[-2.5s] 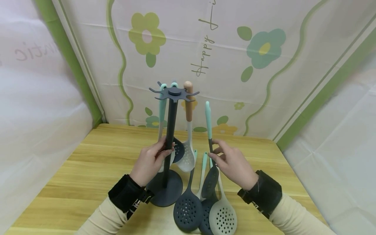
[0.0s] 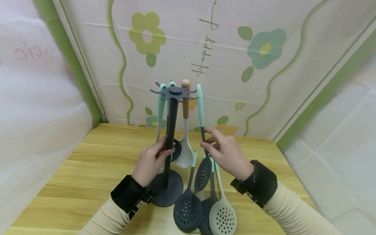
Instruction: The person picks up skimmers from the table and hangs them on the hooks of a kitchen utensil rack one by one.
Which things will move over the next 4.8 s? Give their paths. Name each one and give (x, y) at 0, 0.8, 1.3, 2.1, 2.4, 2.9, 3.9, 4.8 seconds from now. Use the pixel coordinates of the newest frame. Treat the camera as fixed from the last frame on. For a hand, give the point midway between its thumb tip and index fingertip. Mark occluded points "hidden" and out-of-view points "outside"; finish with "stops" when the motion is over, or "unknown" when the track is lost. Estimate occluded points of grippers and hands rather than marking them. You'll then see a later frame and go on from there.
small dark skimmer with mint handle: (204, 139) (201, 140) (196, 141) (192, 138) (192, 137) (186, 135) stops
right hand: (202, 138) (200, 140) (195, 141) (192, 140) (191, 139) (191, 140) (200, 147) (209, 158)

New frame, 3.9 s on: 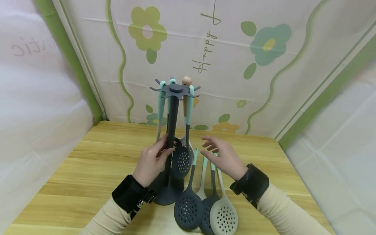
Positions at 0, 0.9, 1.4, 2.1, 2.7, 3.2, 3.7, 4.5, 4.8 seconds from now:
right hand: (201, 146) (210, 157) (215, 164) (218, 172) (221, 178) (222, 180) (220, 180) (222, 181) (224, 179)

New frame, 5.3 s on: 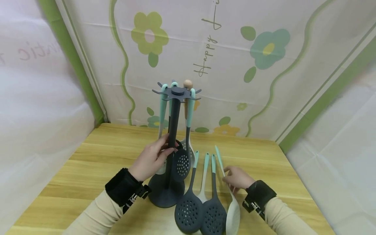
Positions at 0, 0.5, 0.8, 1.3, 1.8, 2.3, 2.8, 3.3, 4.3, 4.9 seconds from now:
white skimmer with mint handle: (230, 191) (229, 187) (228, 184) (228, 178) (224, 173) (222, 170) (219, 166) (215, 159) (213, 150) (213, 145)
right hand: (224, 178) (223, 174) (223, 172) (223, 167) (218, 164) (215, 163) (212, 161) (211, 154) (210, 147) (210, 143)

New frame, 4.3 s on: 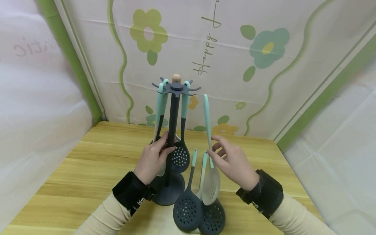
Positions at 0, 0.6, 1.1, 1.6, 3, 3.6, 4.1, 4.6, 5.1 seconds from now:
white skimmer with mint handle: (210, 150) (211, 145) (210, 141) (207, 136) (205, 139) (201, 140) (196, 140) (195, 138) (193, 135)
right hand: (208, 147) (208, 143) (207, 138) (206, 134) (202, 136) (199, 137) (194, 138) stops

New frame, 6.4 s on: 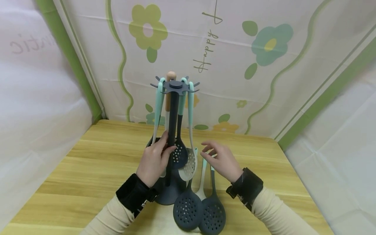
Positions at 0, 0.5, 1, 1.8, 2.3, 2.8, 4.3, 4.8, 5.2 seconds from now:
large dark skimmer with mint handle: (213, 192) (213, 192) (213, 192) (213, 192) (213, 191) (213, 192) (223, 180) (222, 176) (222, 172)
right hand: (201, 151) (203, 156) (205, 162) (211, 170) (213, 173) (212, 178) (222, 164) (220, 161) (220, 159)

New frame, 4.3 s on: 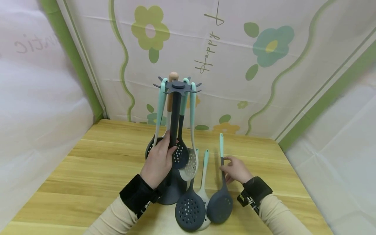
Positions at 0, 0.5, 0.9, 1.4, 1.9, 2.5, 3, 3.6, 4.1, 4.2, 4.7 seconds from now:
large dark skimmer with mint handle: (224, 180) (223, 176) (224, 172) (221, 169) (219, 167) (217, 164) (216, 162) (212, 158) (208, 155) (207, 154) (205, 147)
right hand: (222, 165) (221, 161) (221, 160) (218, 159) (216, 159) (214, 158) (213, 158) (210, 157) (206, 155) (206, 154) (205, 148)

